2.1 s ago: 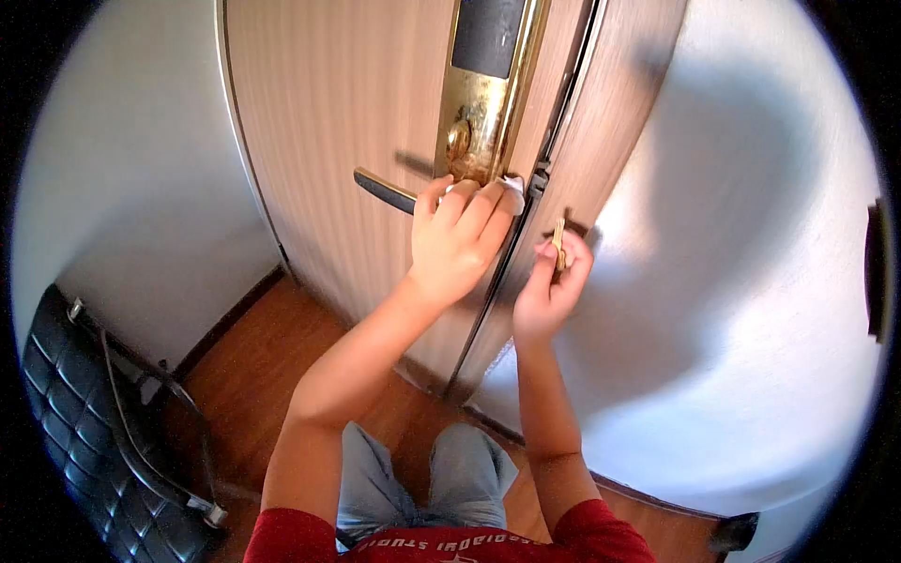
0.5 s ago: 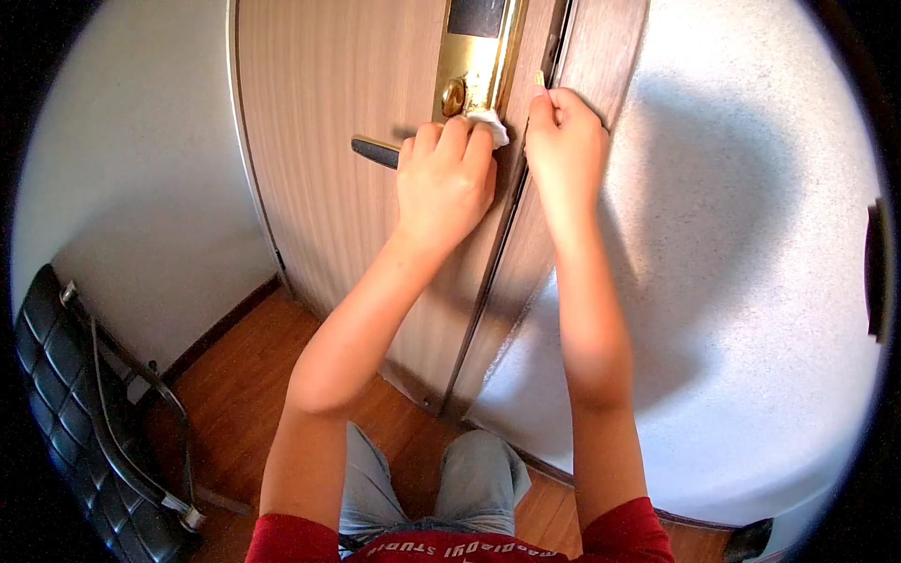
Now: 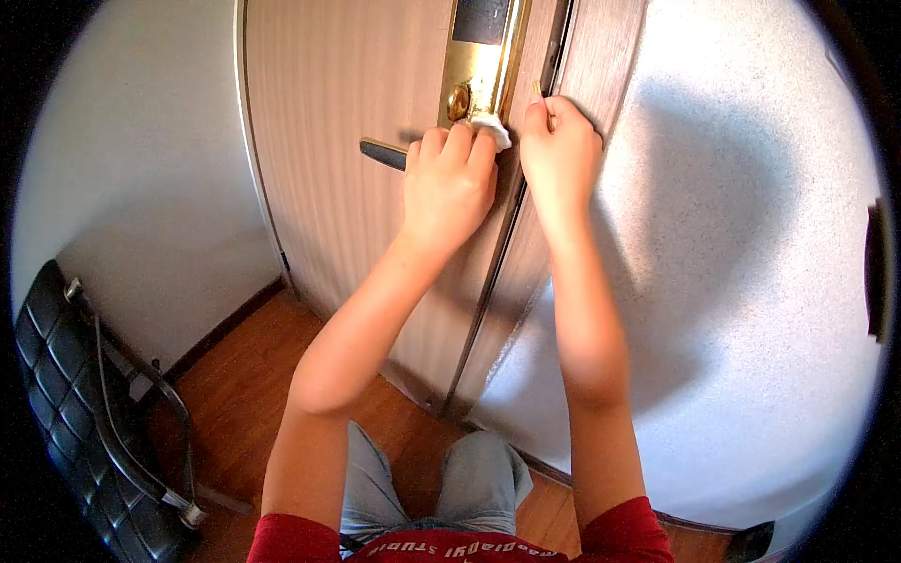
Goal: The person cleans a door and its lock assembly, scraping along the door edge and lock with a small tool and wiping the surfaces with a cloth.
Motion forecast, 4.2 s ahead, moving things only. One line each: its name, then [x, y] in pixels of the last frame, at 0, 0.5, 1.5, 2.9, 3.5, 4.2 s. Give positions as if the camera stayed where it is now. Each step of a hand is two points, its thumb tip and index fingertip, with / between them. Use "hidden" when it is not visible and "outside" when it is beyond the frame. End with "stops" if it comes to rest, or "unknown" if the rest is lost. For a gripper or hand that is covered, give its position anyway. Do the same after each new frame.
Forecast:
white cleaning wipe: [490, 131] [488, 130] [523, 112] [484, 119] stops
small yellow scraping tool: [538, 94] [541, 94] [581, 120] [524, 83] stops
left hand: [481, 161]/[483, 142] [479, 164]/[483, 140] [517, 132]/[526, 117] [472, 140]/[472, 132] [471, 142]/[473, 127] [472, 143]/[475, 123]
right hand: [537, 96]/[537, 118] [540, 96]/[537, 118] [571, 125]/[561, 141] [525, 88]/[527, 112] [528, 86]/[528, 111] [530, 82]/[531, 110]

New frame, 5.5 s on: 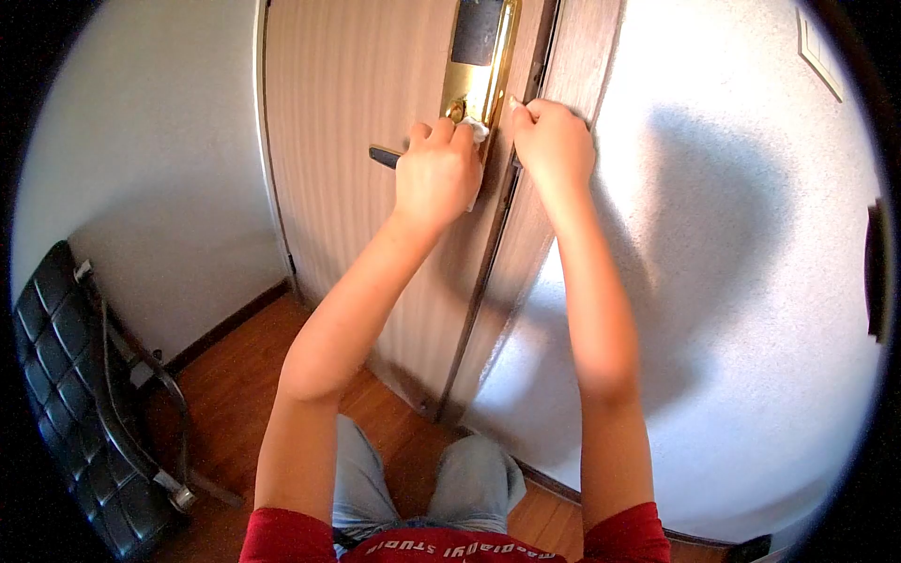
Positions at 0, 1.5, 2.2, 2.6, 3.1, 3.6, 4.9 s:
white cleaning wipe: [476, 132] [493, 203] [448, 178] stops
small yellow scraping tool: [517, 104] [551, 183] [505, 173] stops
left hand: [466, 149]/[465, 137] [489, 228]/[493, 211] [444, 194]/[451, 179] stops
right hand: [517, 108]/[526, 128] [546, 193]/[545, 205] [506, 178]/[511, 196] stops

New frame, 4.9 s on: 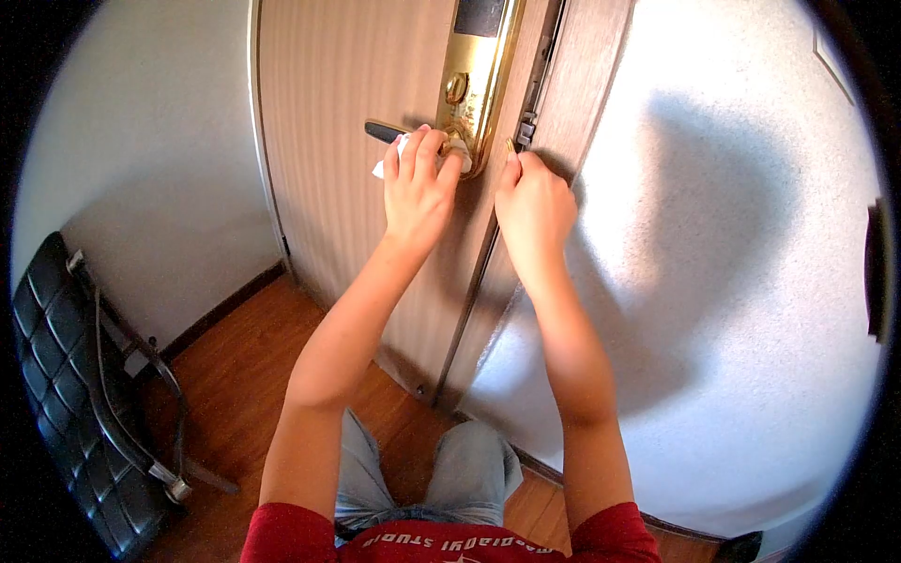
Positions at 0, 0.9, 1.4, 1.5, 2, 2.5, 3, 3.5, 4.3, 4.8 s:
white cleaning wipe: [452, 152] [485, 133] [525, 154] [520, 178] [533, 150] [478, 214] [453, 176] stops
small yellow scraping tool: [511, 149] [567, 181] [561, 192] [562, 191] [561, 192] [544, 160] [521, 138] stops
left hand: [445, 171]/[454, 154] [475, 156]/[481, 141] [514, 144]/[524, 110] [502, 177]/[511, 137] [515, 137]/[525, 98] [472, 233]/[488, 198] [484, 212]/[498, 177] [483, 208]/[499, 175] [484, 209]/[499, 175] [487, 221]/[502, 177]
right hand: [515, 155]/[518, 176] [560, 187]/[557, 193] [560, 202]/[556, 205] [559, 202]/[555, 206] [558, 202]/[554, 206] [546, 166]/[543, 173] [524, 143]/[529, 161] stops

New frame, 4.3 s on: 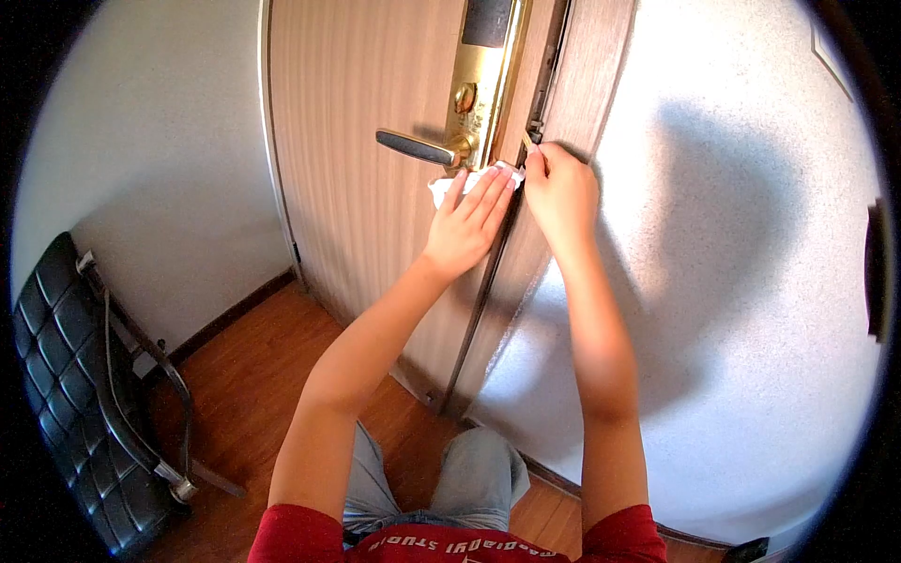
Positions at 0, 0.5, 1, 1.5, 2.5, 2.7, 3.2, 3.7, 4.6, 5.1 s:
white cleaning wipe: [466, 182] [467, 183] [523, 137] [508, 141] [452, 146] [434, 140] [388, 142] [412, 154] stops
small yellow scraping tool: [529, 142] [529, 140] [578, 183] [583, 225] [484, 265] [488, 269] [448, 173] stops
left hand: [493, 216]/[508, 182] [496, 227]/[510, 183] [518, 186]/[540, 148] [519, 178]/[520, 141] [443, 169]/[460, 142] [424, 157]/[439, 135] [374, 145]/[380, 122] [402, 162]/[404, 121] stops
right hand: [534, 149]/[536, 165] [532, 145]/[537, 161] [574, 191]/[567, 199] [580, 234]/[569, 242] [482, 271]/[481, 277] [486, 277]/[486, 282] [456, 180]/[460, 175] [443, 164]/[460, 145] stops

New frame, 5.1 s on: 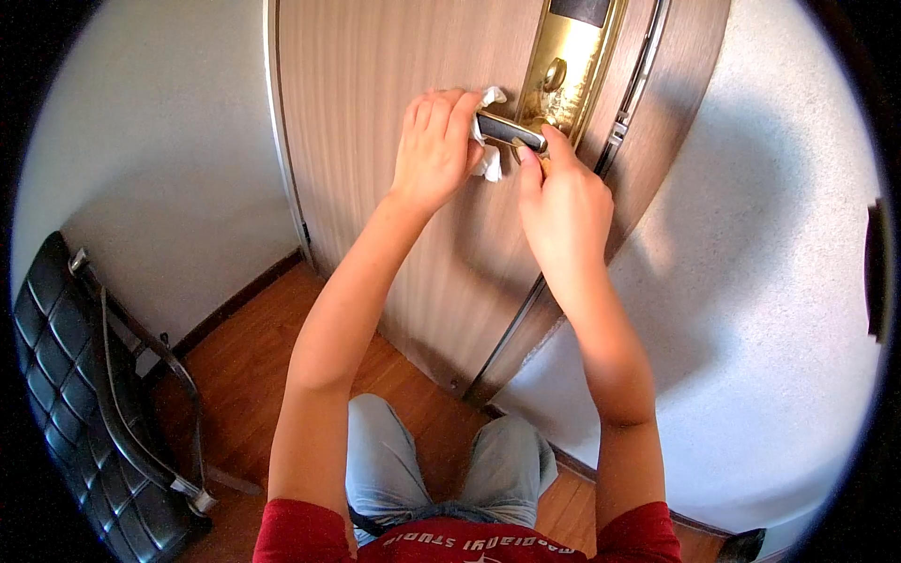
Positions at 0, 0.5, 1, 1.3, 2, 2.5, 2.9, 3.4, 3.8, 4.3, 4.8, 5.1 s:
white cleaning wipe: [484, 138] [483, 138] [483, 136] [485, 136] [484, 138] [483, 138] [483, 137] [484, 135] [522, 124] [455, 95] [452, 109] [512, 126]
small yellow scraping tool: [538, 156] [539, 156] [549, 159] [560, 161] [543, 153] [542, 151] [546, 151] [545, 155] [609, 210] [616, 242] [630, 269] [615, 273]
left hand: [468, 142]/[477, 94] [469, 141]/[478, 94] [468, 141]/[478, 93] [469, 141]/[479, 93] [470, 141]/[478, 94] [469, 141]/[480, 95] [470, 141]/[478, 94] [466, 140]/[478, 91] [518, 165]/[534, 126] [448, 143]/[460, 89] [431, 138]/[443, 88] [477, 143]/[508, 102]
right hand: [529, 151]/[549, 135] [528, 149]/[547, 137] [541, 154]/[555, 141] [550, 155]/[558, 145] [539, 152]/[552, 157] [540, 153]/[552, 156] [540, 151]/[552, 161] [539, 153]/[553, 159] [607, 202]/[605, 196] [616, 236]/[613, 229] [630, 265]/[627, 255] [616, 271]/[613, 259]

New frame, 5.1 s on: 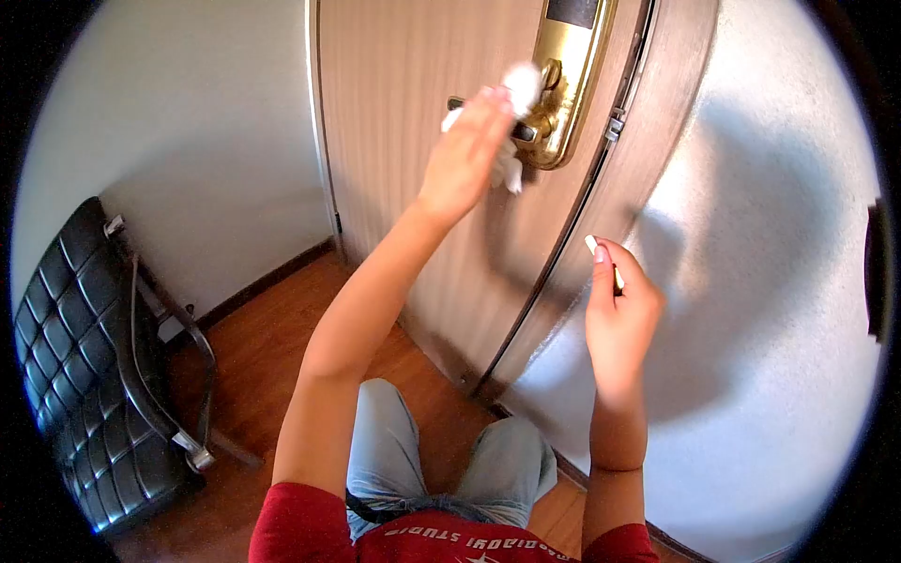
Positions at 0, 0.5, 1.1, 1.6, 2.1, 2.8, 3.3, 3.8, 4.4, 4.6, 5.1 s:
white cleaning wipe: [510, 120] [432, 161] [438, 304] [507, 261] [548, 221] hidden [670, 106] [523, 180] [468, 211] [461, 209] [457, 218]
small yellow scraping tool: [600, 255] [504, 230] [455, 256] [534, 211] [625, 160] [682, 60] outside [645, 12] outside outside outside
left hand: [481, 136]/[504, 98] [407, 181]/[421, 139] [414, 291]/[441, 242] [497, 201]/[518, 181] [514, 238]/[501, 155] outside [558, 40]/[531, 14] [617, 106]/[607, 82] [538, 173]/[528, 167] [540, 172]/[528, 164] [535, 182]/[532, 171]
right hand: [599, 252]/[598, 242] [506, 235]/[511, 228] [459, 258]/[462, 256] [549, 215]/[548, 218] [630, 167]/[624, 167] unknown

